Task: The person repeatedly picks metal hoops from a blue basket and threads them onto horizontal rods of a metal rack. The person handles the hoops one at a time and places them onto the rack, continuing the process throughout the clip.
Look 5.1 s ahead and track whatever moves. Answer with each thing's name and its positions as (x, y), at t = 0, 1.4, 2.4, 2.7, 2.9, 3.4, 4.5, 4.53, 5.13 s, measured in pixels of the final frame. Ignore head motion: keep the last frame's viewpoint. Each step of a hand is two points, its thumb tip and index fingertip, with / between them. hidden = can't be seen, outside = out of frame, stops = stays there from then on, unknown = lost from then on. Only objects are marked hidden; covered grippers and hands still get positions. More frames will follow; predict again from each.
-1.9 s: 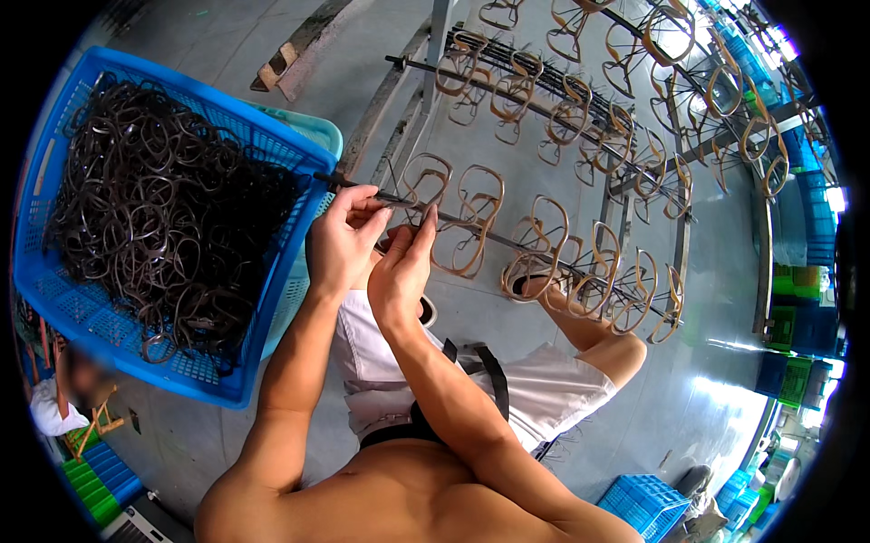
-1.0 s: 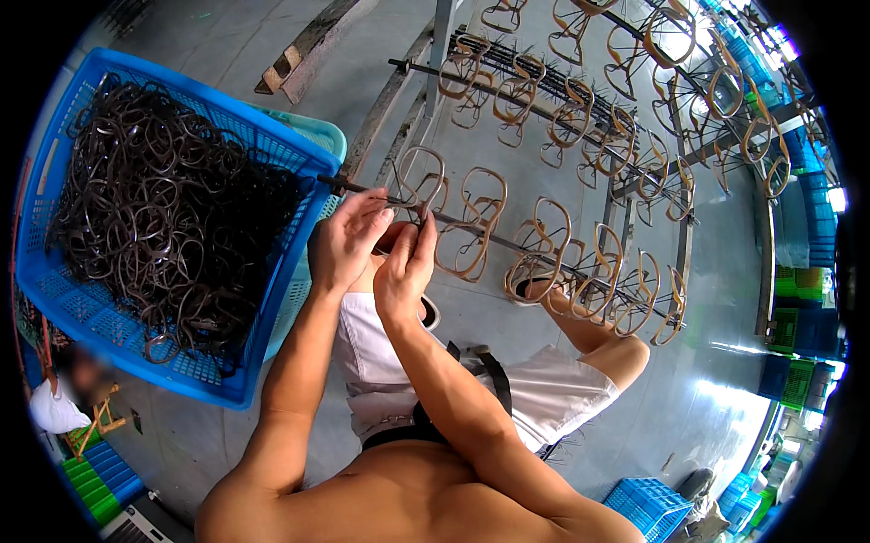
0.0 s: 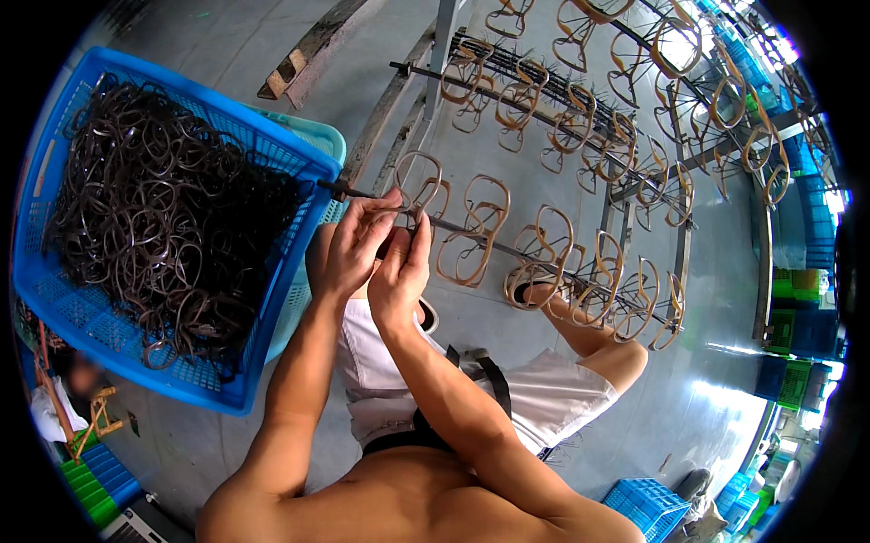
brown eyeglass frame: (412, 198) (409, 202) (408, 201) (406, 206) (408, 204) (414, 212) (414, 212) (414, 212) (377, 180)
left hand: (385, 215)/(391, 205) (370, 205)/(387, 188) (393, 174)/(401, 183) (398, 156)/(401, 171) (398, 157)/(400, 167) (430, 289)/(426, 275) (427, 267)/(425, 254) (401, 270)/(400, 255) (341, 187)/(341, 166)
right hand: (396, 239)/(416, 213) (395, 234)/(416, 208) (391, 237)/(412, 205) (391, 236)/(407, 207) (387, 246)/(405, 212) (462, 288)/(475, 271) (543, 403)/(532, 392) (579, 399)/(570, 390) (662, 315)/(663, 309)

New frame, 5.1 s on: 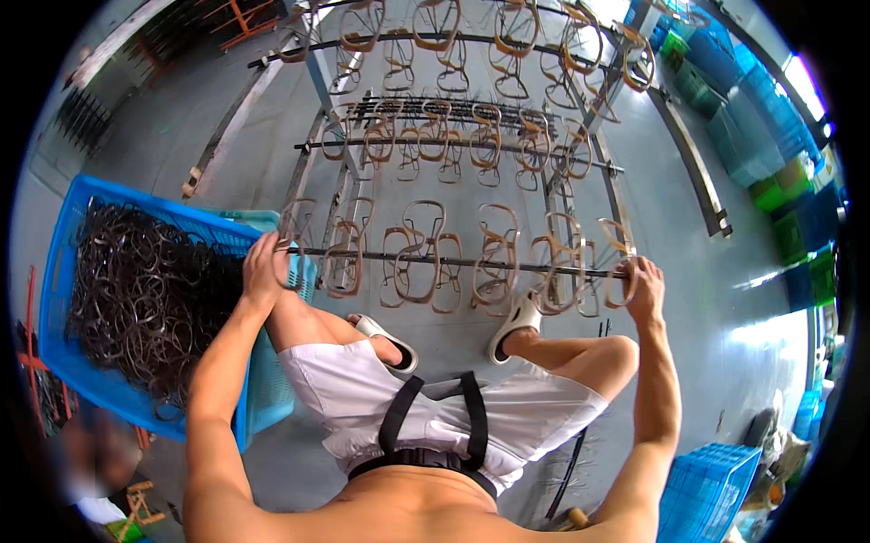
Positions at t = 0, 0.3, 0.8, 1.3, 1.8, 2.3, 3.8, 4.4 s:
brown eyeglass frame: (294, 242) (332, 274) hidden hidden hidden hidden hidden hidden
pronged rod loaded with eyeglass frames: (459, 262) (483, 317) (447, 279) (452, 241) (460, 221) (460, 203) stops
brown eyeglass frame: hidden hidden hidden hidden (488, 297) (488, 297) (449, 317) (463, 321)
left hand: (283, 257)/(279, 241) (322, 285)/(321, 275) (341, 227)/(339, 217) (343, 212)/(340, 208) (413, 291)/(413, 285) (464, 325)/(465, 319) (424, 312)/(423, 309) (437, 309)/(444, 307)
right hand: (625, 278)/(624, 271) (652, 329)/(648, 321) (564, 314)/(570, 316) (562, 252)/(568, 252) (568, 225)/(571, 217) (573, 256)/(582, 240) (574, 462)/(577, 465) (587, 457)/(587, 462)

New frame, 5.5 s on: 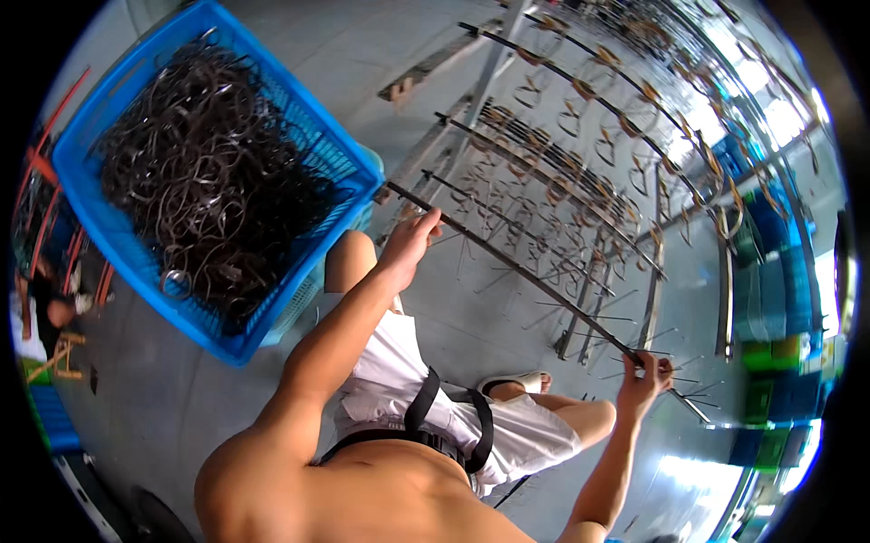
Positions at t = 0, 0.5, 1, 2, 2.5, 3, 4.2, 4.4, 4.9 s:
black rod with wire prongs: (544, 285) (499, 280) (504, 286) (503, 271) (512, 285) stops
brown eyeglass frame: hidden hidden hidden hidden (432, 323) (514, 375) (644, 324) stops
left hand: (435, 212)/(446, 222) (400, 211)/(405, 216) (394, 208)/(401, 217) (392, 208)/(396, 221) (418, 359)/(418, 343) (471, 388)/(493, 377) (220, 254)/(214, 249) (204, 243)/(203, 224) (256, 233)/(259, 221)
right hand: (627, 362)/(639, 357) (575, 319)/(584, 312) (566, 317)/(575, 309) (565, 300)/(576, 295) (552, 369)/(565, 343) (551, 383)/(541, 376) (655, 338)/(652, 327) stops

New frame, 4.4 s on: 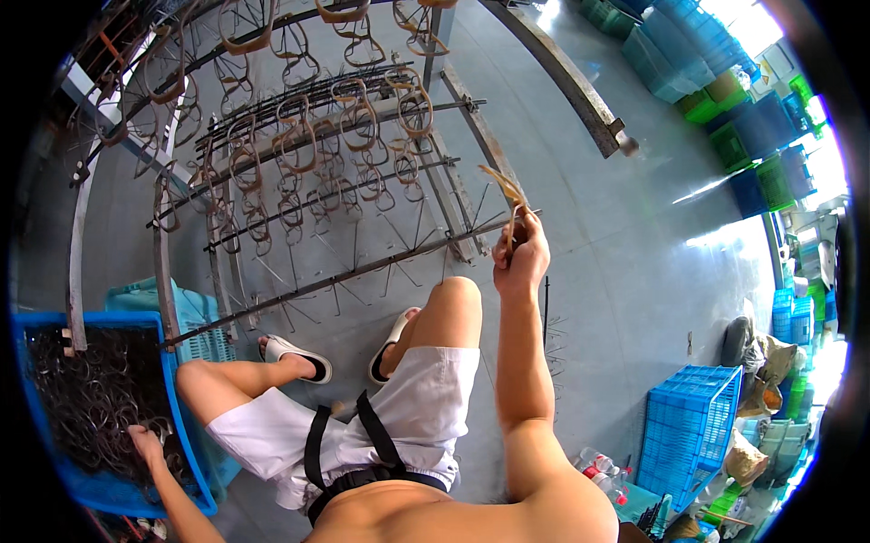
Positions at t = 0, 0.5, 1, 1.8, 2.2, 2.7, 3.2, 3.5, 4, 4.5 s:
brown eyeglass frame: (508, 206) (495, 214) (502, 211) (474, 219) (477, 219) (471, 219) (474, 218) (471, 219) (477, 219) (486, 224)
brown eyeglass frame: hidden (161, 395) (158, 384) (146, 359) (144, 370) (185, 387) (229, 379) (259, 382) (295, 383) (329, 379)
brown eyeglass frame: hidden (157, 396) (152, 384) (140, 358) (138, 369) (176, 387) (218, 378) (249, 378) (281, 381) (347, 401)
left hand: (148, 432)/(137, 420) (158, 402)/(154, 391) (158, 400)/(148, 385) (154, 372)/(141, 358) (147, 390)/(137, 369) (163, 404)/(173, 388) (189, 389)/(198, 371) (212, 390)/(229, 373) (249, 397)/(265, 375) (316, 401)/(323, 389)
right hand: (530, 216)/(515, 205) (517, 218)/(507, 203) (519, 218)/(510, 203) (499, 235)/(490, 212) (502, 236)/(498, 213) (493, 234)/(488, 210) (496, 233)/(492, 211) (493, 234)/(488, 210) (499, 230)/(496, 208) (389, 359)/(380, 321)

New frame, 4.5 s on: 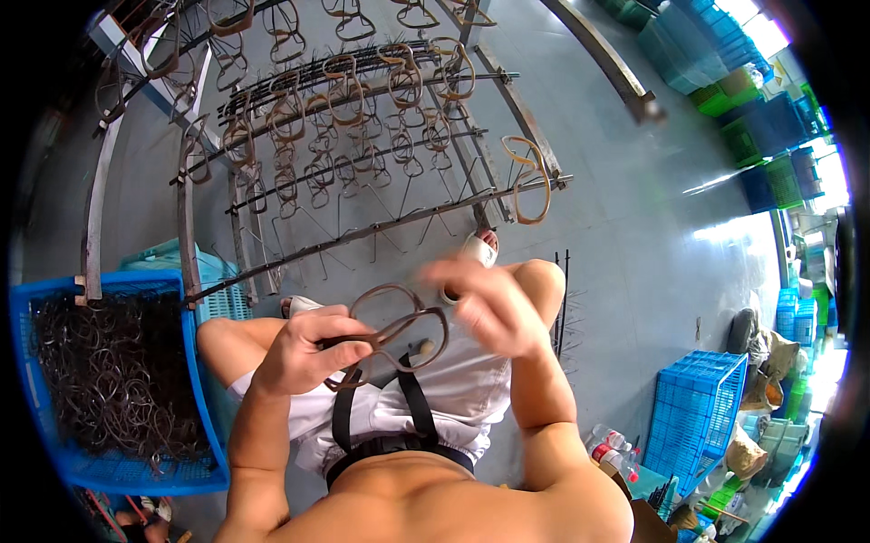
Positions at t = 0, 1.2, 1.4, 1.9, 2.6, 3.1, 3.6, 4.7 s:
brown eyeglass frame: (381, 323) (471, 186) (469, 186) (447, 197) (463, 197) stops
brown eyeglass frame: (397, 348) (374, 337) (375, 343) (372, 339) (371, 310) (416, 260) (404, 204) (382, 214)
left hand: (364, 348)/(371, 336) (360, 355)/(351, 330) (363, 358)/(353, 336) (350, 351)/(355, 334) (347, 332)/(353, 318) (363, 319)/(357, 296) (173, 367)/(168, 370) (177, 375)/(160, 360)
right hand: (449, 297)/(440, 259) (497, 193)/(489, 182) (495, 192)/(487, 180) (471, 206)/(467, 188) (481, 205)/(479, 187) (431, 284)/(429, 255) (419, 209)/(415, 193) (398, 224)/(402, 201)

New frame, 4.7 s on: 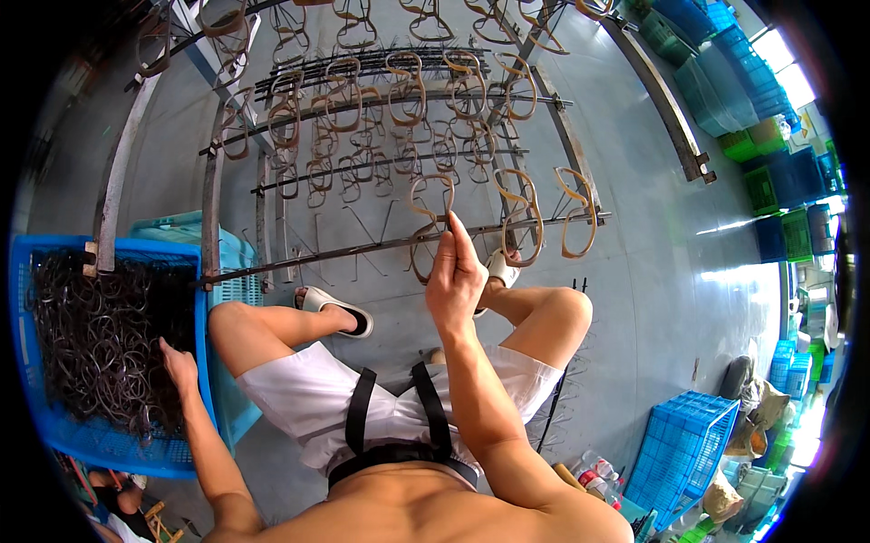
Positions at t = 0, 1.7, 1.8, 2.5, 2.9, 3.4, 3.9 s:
brown eyeglass frame: (432, 225) (441, 227) (442, 226) (451, 232) stops
brown eyeglass frame: hidden (182, 314) (182, 315) (331, 301) (411, 240) (392, 232) (367, 235)
left hand: (179, 352)/(162, 334) (176, 318)/(176, 316) (175, 318)/(176, 315) (232, 350)/(210, 310) (196, 341)/(185, 334) (188, 332)/(175, 324) (191, 338)/(184, 319)
right hand: (447, 237)/(453, 214) (454, 233)/(464, 213) (456, 234)/(466, 213) (371, 326)/(358, 290) (416, 255)/(429, 227) (411, 251)/(415, 225) (379, 258)/(385, 229)

